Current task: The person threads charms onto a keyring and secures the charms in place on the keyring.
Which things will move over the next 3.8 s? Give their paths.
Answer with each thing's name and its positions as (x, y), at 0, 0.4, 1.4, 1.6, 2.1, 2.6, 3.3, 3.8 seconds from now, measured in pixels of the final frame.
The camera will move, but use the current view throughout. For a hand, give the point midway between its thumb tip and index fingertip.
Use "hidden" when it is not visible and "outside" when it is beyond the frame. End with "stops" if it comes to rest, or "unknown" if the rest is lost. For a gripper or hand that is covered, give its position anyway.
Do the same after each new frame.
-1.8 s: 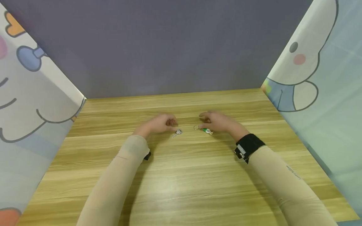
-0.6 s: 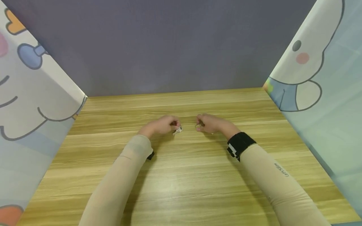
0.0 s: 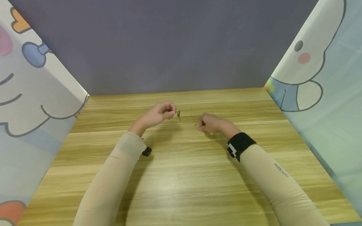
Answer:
small metal key on a ring: (178, 114) (174, 111) (170, 109) (172, 109) (173, 109) (176, 112) (178, 110) (182, 109)
keyring with green and white charm: (200, 127) (200, 128) (200, 123) (198, 121) (203, 117) (203, 117) (192, 112) (191, 111)
left hand: (173, 114) (170, 109) (171, 102) (173, 101) (174, 103) (175, 104) (176, 103) (180, 102)
right hand: (200, 130) (201, 130) (199, 116) (197, 114) (196, 112) (195, 113) (190, 109) (187, 108)

